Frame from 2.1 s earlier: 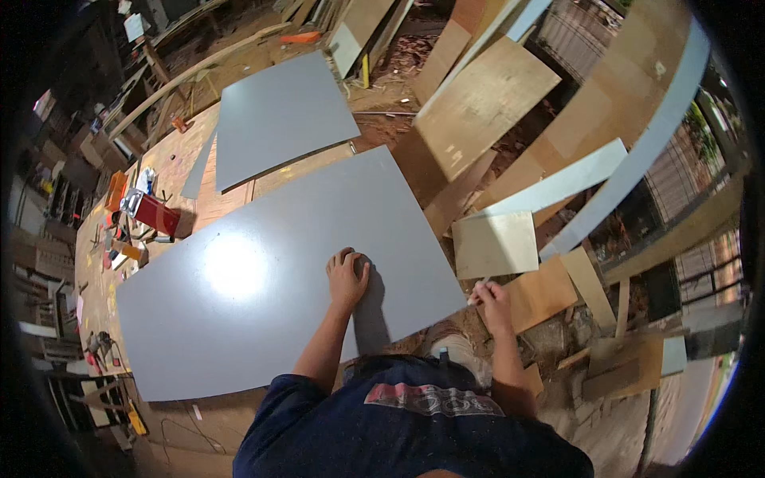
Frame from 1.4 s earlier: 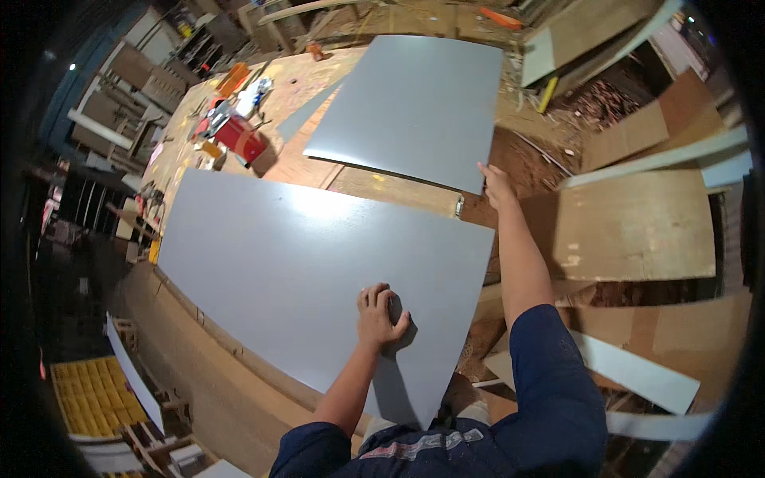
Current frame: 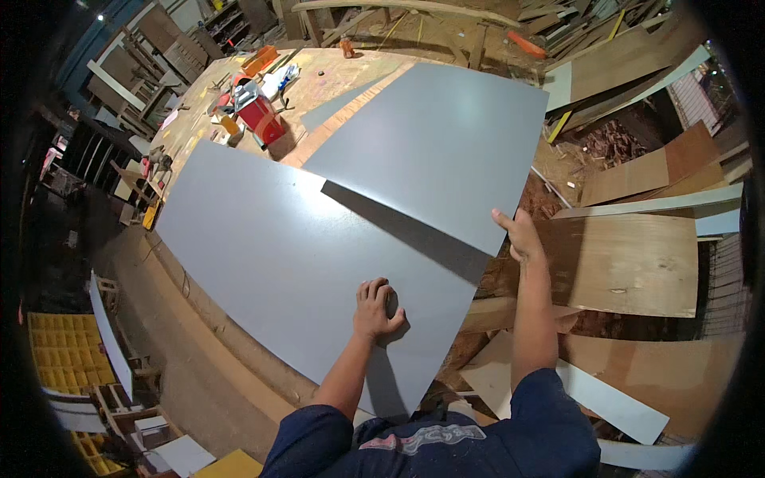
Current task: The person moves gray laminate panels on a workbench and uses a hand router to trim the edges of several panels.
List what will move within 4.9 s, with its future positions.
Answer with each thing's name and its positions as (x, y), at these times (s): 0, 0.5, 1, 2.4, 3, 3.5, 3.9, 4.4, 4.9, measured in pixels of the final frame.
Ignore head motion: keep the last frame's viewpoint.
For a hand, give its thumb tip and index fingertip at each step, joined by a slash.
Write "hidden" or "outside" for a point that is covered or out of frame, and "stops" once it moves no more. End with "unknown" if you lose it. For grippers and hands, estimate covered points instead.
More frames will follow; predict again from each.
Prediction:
shorter gray laminate panel: (442, 149) (454, 171) (462, 190) (387, 303) (355, 300) (354, 290) (380, 268) (392, 260) (409, 253)
left hand: (401, 310)/(390, 291) (370, 223)/(389, 219) (401, 218)/(401, 216) (336, 324)/(339, 310) (301, 307)/(310, 303) (332, 382)/(342, 365) (330, 371)/(333, 358) (323, 368)/(328, 359) (327, 396)/(337, 380)
right hand: (492, 212)/(493, 207) (498, 245)/(501, 234) (507, 271)/(512, 256) (449, 399)/(461, 374) (385, 395)/(405, 378) (360, 391)/(374, 374) (391, 388)/(385, 381) (573, 239)/(562, 234) (545, 254)/(522, 244)

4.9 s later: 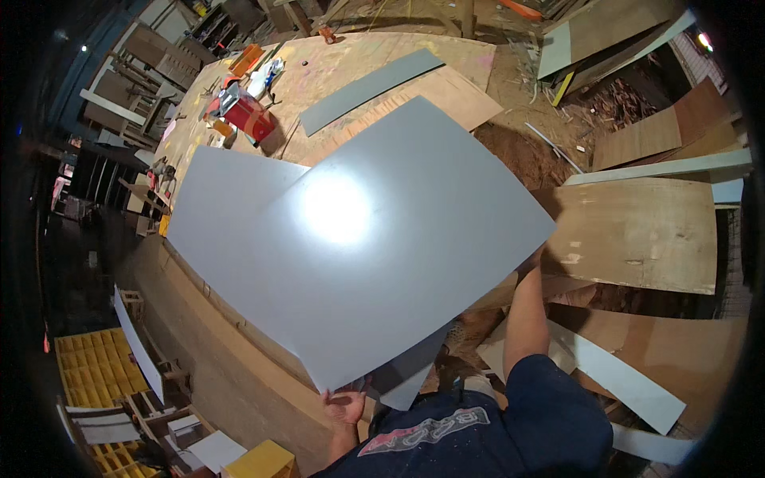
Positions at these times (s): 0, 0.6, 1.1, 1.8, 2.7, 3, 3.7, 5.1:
shorter gray laminate panel: (388, 239) (373, 243) (359, 255) (369, 236) (327, 338) (323, 333) (351, 319) (270, 285)
left hand: (326, 387)/(335, 370) (352, 369)/(369, 389) (345, 365)/(366, 378) (339, 353)/(353, 361) (268, 361)/(277, 365) (254, 342)/(265, 348) (267, 338)/(266, 340) (280, 374)/(284, 369)
right hand: (546, 225)/(521, 215) (523, 224)/(517, 221) (517, 236)/(522, 256) (523, 183)/(540, 183) (465, 380)/(474, 386) (436, 392)/(450, 393) (462, 407)/(458, 398) (293, 399)/(304, 388)

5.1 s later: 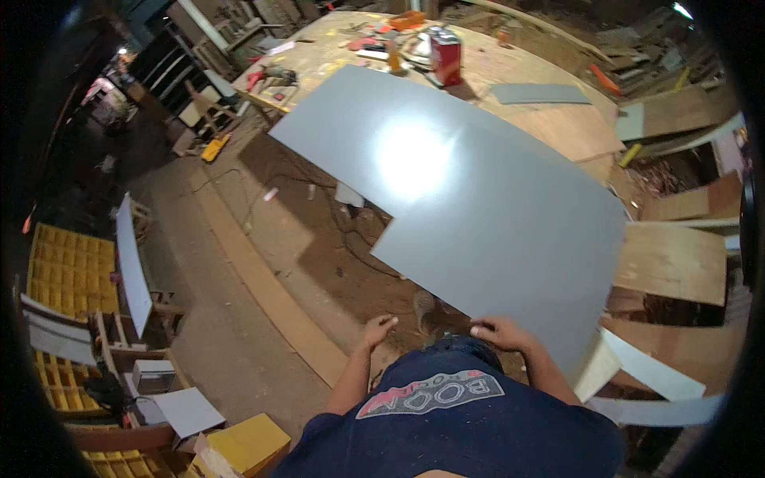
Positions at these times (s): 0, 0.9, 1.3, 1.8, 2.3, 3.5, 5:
corded hand router: (280, 78) (280, 78) (280, 78) (280, 78) (293, 75) (218, 150) (270, 281)
left hand: (396, 319)/(391, 317) (278, 321)/(281, 327) (225, 236)/(226, 243) (240, 235)/(240, 241) (237, 158)/(237, 162) (297, 123)/(305, 123) (315, 134)/(313, 133)
right hand: (475, 331)/(475, 324) (298, 221)/(303, 214) (268, 170)/(273, 171) (275, 87)/(277, 97) (298, 71)/(301, 88) (220, 166)/(232, 155) (293, 264)/(304, 284)

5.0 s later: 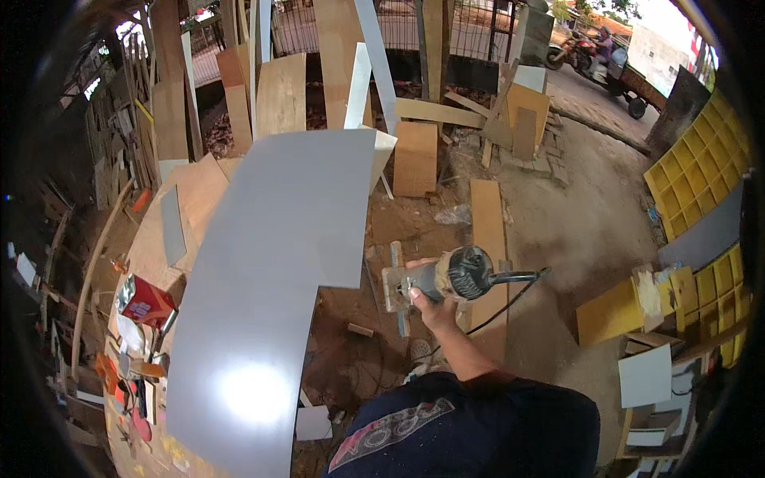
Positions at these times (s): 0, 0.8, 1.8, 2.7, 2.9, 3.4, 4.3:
corded hand router: (440, 278) (383, 237) (400, 258) (351, 284) (352, 282) (354, 274) (364, 217)
left hand: (270, 453)/(270, 457) (386, 235)/(399, 221) (310, 228)/(299, 218) (309, 233)/(290, 216) stops
right hand: (412, 290)/(420, 267) (391, 251)/(390, 233) (379, 280)/(392, 259) (348, 299)/(358, 278) (349, 297)/(359, 277) (354, 286)/(360, 272) (350, 243)/(361, 227)

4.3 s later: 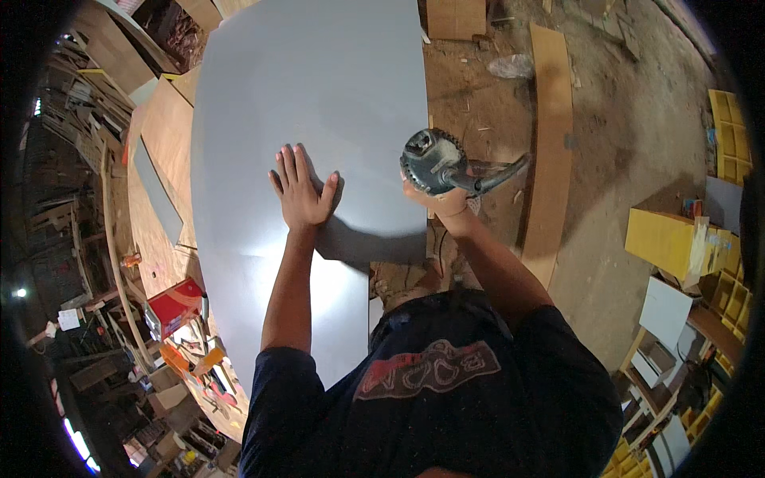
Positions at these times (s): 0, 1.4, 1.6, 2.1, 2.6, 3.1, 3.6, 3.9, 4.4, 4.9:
corded hand router: (433, 164) outside outside outside outside (564, 121) (592, 140) (577, 160) (549, 212) (513, 268)
left hand: (335, 174)/(295, 147) (339, 190)/(298, 154) (337, 192)/(297, 158) (338, 194)/(297, 158) (335, 194)/(293, 164) (421, 93)/(400, 51) outside (405, 24)/outside (425, 191)/(421, 139) (395, 242)/(388, 236)
right hand: (404, 182)/(420, 154) outside outside outside outside (530, 126)/(535, 117) (565, 140)/(576, 122) (547, 162)/(560, 136) (508, 216)/(531, 195) (474, 271)/(492, 251)

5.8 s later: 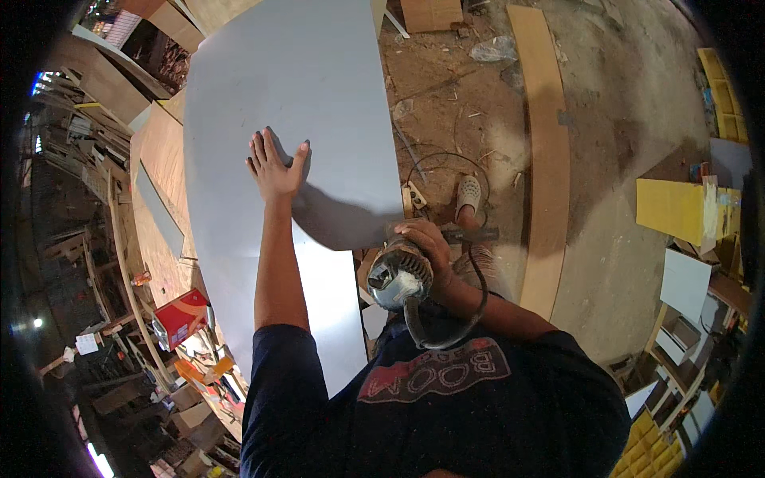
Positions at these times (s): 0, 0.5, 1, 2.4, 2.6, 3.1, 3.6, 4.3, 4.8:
corded hand router: (402, 274) (382, 162) (364, 20) (372, 46) outside outside outside outside outside
right hand: (389, 261)/(404, 228) (369, 179)/(387, 134) (350, 51)/(369, 24) (354, 60)/(368, 34) (338, 12)/outside outside outside outside outside

